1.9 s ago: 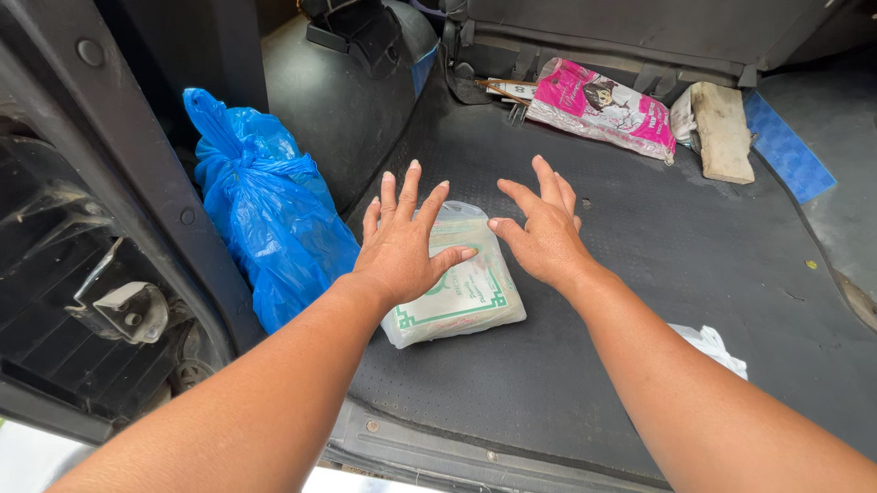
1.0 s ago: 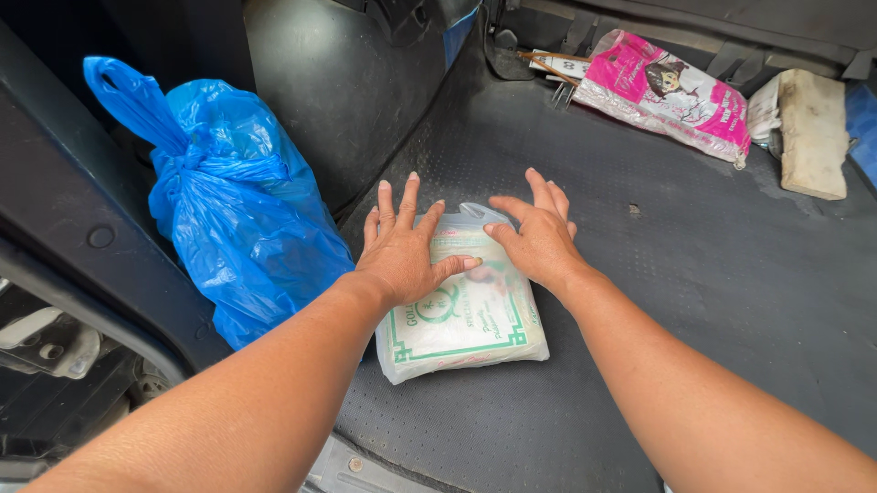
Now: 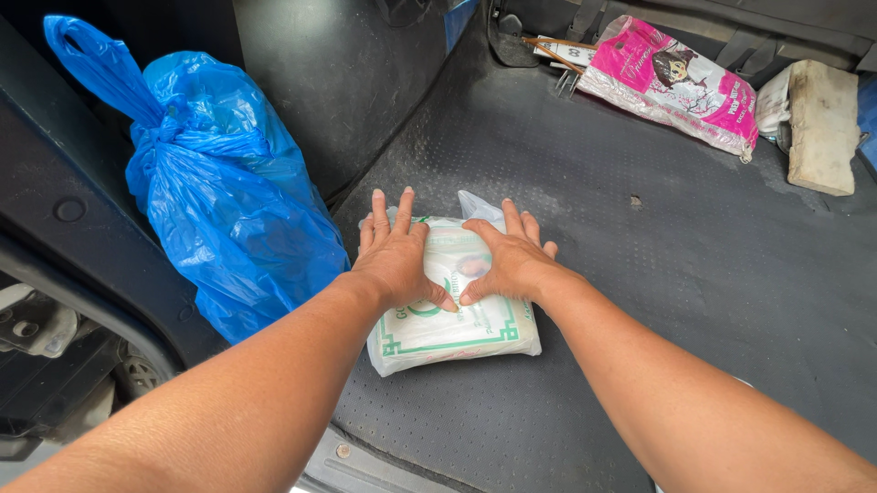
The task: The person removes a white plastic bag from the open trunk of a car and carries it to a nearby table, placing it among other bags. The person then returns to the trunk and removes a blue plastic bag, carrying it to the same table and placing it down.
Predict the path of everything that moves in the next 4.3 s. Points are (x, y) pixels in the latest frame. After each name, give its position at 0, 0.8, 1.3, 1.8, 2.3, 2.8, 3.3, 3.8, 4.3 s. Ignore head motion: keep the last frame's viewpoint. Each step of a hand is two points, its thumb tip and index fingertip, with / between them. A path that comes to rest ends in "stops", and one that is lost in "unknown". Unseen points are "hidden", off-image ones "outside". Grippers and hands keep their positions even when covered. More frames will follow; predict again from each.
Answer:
white plastic bag of green-printed packets: (455, 290) (455, 287) (461, 289) (457, 286) (453, 320) (456, 363) (457, 388) (447, 413) (452, 426)
left hand: (452, 315)/(428, 227) (441, 208)/(409, 194) (411, 219)/(409, 218) (402, 206)/(410, 205) (402, 238)/(410, 230) (413, 293)/(409, 286) (420, 365)/(415, 355) (440, 374)/(358, 312) (396, 374)/(411, 341)
right hand: (462, 306)/(461, 225) (471, 211)/(495, 190) (484, 212)/(491, 213) (500, 198)/(498, 205) (527, 246)/(525, 254) (540, 308)/(538, 312) (520, 296)/(530, 289) (546, 307)/(548, 327) (523, 341)/(539, 356)

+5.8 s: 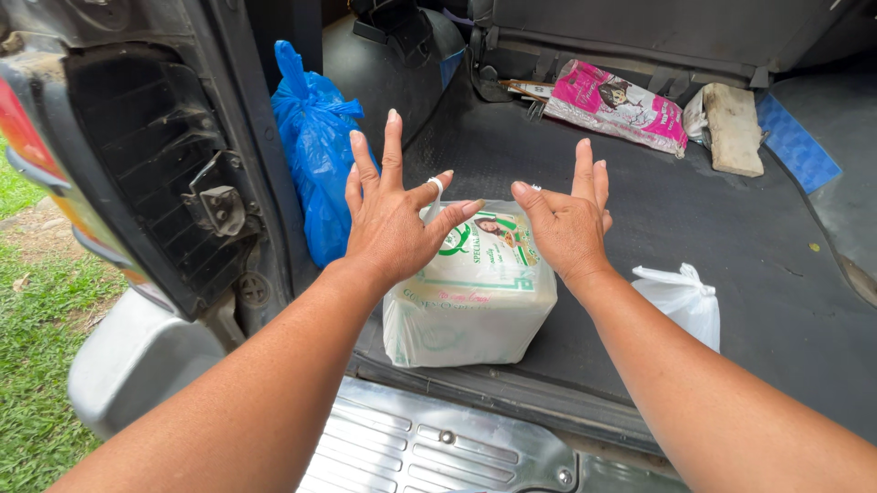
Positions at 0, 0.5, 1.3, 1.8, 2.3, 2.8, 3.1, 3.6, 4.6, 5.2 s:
white plastic bag of green-printed packets: (469, 285) (439, 345) (271, 461) outside outside outside outside outside outside outside
left hand: (476, 211)/(444, 183) (434, 263)/(402, 228) (214, 370)/(204, 318) (48, 438)/(59, 371) outside outside outside outside outside unknown
right hand: (515, 191)/(519, 206) (496, 219)/(492, 228) (302, 296)/(333, 284) (162, 347)/(224, 313) (30, 372)/(117, 331) outside outside outside outside unknown

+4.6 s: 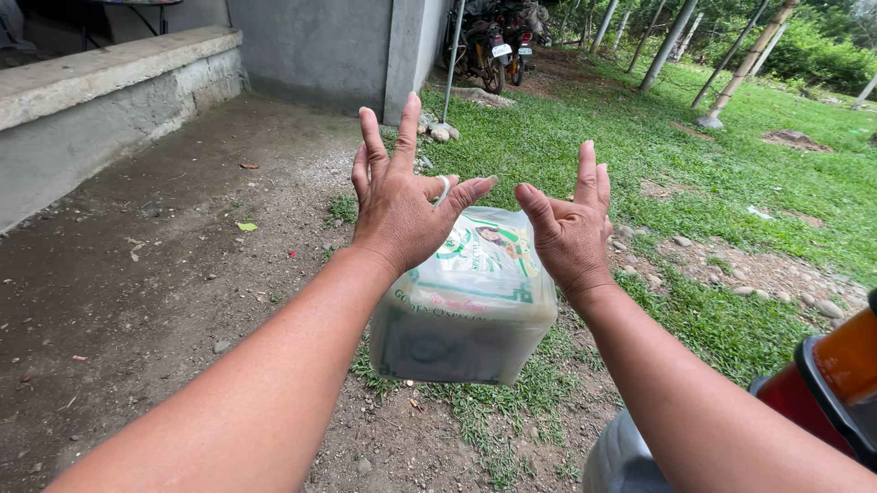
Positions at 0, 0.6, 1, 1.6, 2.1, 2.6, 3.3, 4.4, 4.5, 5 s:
white plastic bag of green-printed packets: (466, 297) (355, 248) (314, 230) (297, 193) (289, 148) (258, 121) (212, 90) (203, 31) (200, 29) (185, 6)
left hand: (484, 190)/(453, 190) (355, 157)/(337, 167) (314, 139)/(301, 152) (290, 110)/(276, 124) (277, 77)/(262, 89) (242, 46)/(232, 62) (201, 16)/(193, 29) outside outside outside
right hand: (520, 195)/(522, 202) (394, 157)/(410, 164) (356, 144)/(374, 153) (324, 115)/(340, 124) (303, 79)/(317, 90) (265, 58)/(283, 66) (226, 35)/(243, 41) outside outside outside

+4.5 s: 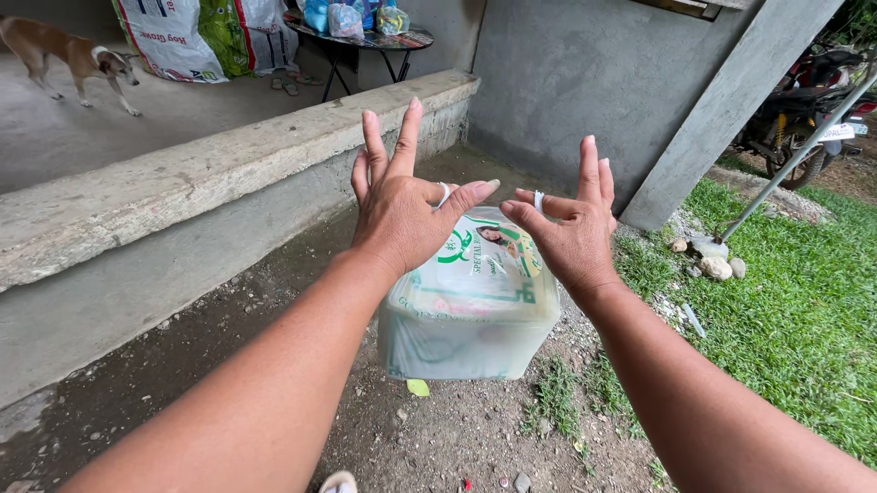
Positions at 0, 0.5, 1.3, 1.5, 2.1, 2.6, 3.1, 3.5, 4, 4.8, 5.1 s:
white plastic bag of green-printed packets: (470, 296) (457, 222) (450, 182) (450, 171) (454, 150) (459, 138) (454, 134) (455, 129) (457, 122) (448, 94) (443, 92)
left hand: (487, 196)/(452, 202) (476, 143)/(449, 152) (474, 166)/(459, 101) (474, 155)/(463, 103) (482, 131)/(473, 102) (492, 91)/(483, 101) (487, 87)/(480, 101) (486, 82)/(477, 93) (484, 76)/(474, 82) (467, 62)/(449, 64) (462, 66)/(446, 38)
right hand: (503, 210)/(520, 199) (487, 159)/(504, 153) (479, 141)/(471, 117) (474, 131)/(469, 113) (475, 105)/(473, 110) (479, 89)/(481, 88) (466, 105)/(473, 101) (474, 100)/(476, 102) (476, 89)/(480, 92) (458, 71)/(459, 72) (453, 63)/(454, 64)

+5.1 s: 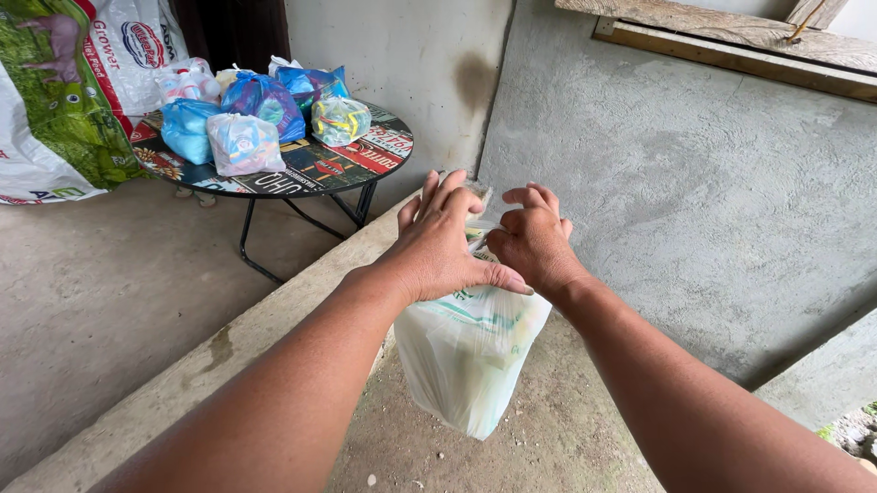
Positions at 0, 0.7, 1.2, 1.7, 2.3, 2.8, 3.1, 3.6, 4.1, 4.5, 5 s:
white plastic bag of green-printed packets: (469, 331) (450, 259) (451, 226) (465, 199) (470, 167) (446, 151) (430, 139) (409, 127) (399, 119) (392, 117) (382, 117)
left hand: (518, 297)/(478, 203) (494, 253)/(480, 162) (492, 228)/(482, 152) (492, 206)/(474, 142) (488, 179)/(454, 123) (460, 166)/(422, 118) (442, 158)/(405, 115) (421, 150)/(390, 109) (407, 147)/(373, 106) (398, 148)/(364, 107) (391, 155)/(363, 111)
right hand: (494, 246)/(496, 243) (484, 213)/(485, 212) (483, 189)/(484, 191) (474, 170)/(478, 172) (457, 144)/(458, 146) (430, 137)/(430, 140) (413, 131)/(415, 137) (396, 123)/(396, 126) (381, 122)/(386, 127) (370, 128)/(371, 127) (358, 127)/(355, 131)

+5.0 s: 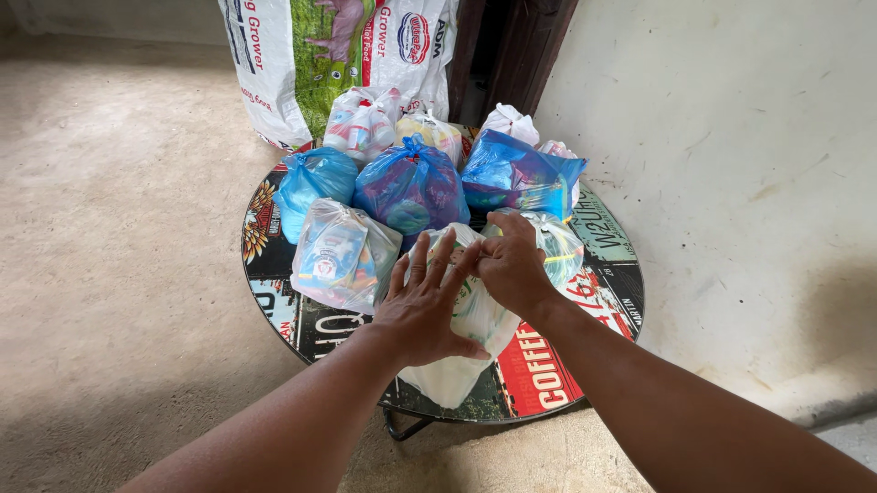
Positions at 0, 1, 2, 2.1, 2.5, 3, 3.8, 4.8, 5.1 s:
white plastic bag of green-printed packets: (462, 315) (457, 275) (417, 266) stops
left hand: (483, 364)/(476, 244) (457, 312)/(461, 242) (459, 298)/(438, 212) (456, 295)/(436, 209) (443, 284)/(422, 195) (409, 275)/(386, 186) (364, 261)/(321, 166) (377, 214)/(332, 118) (353, 206)/(303, 111)
right hand: (475, 254)/(472, 254) (467, 256)/(474, 219) (456, 243)/(463, 210) (454, 238)/(463, 204) (441, 234)/(455, 197) (410, 228)/(425, 188) (360, 220)/(369, 173) (375, 178)/(371, 132) (348, 168)/(343, 119)

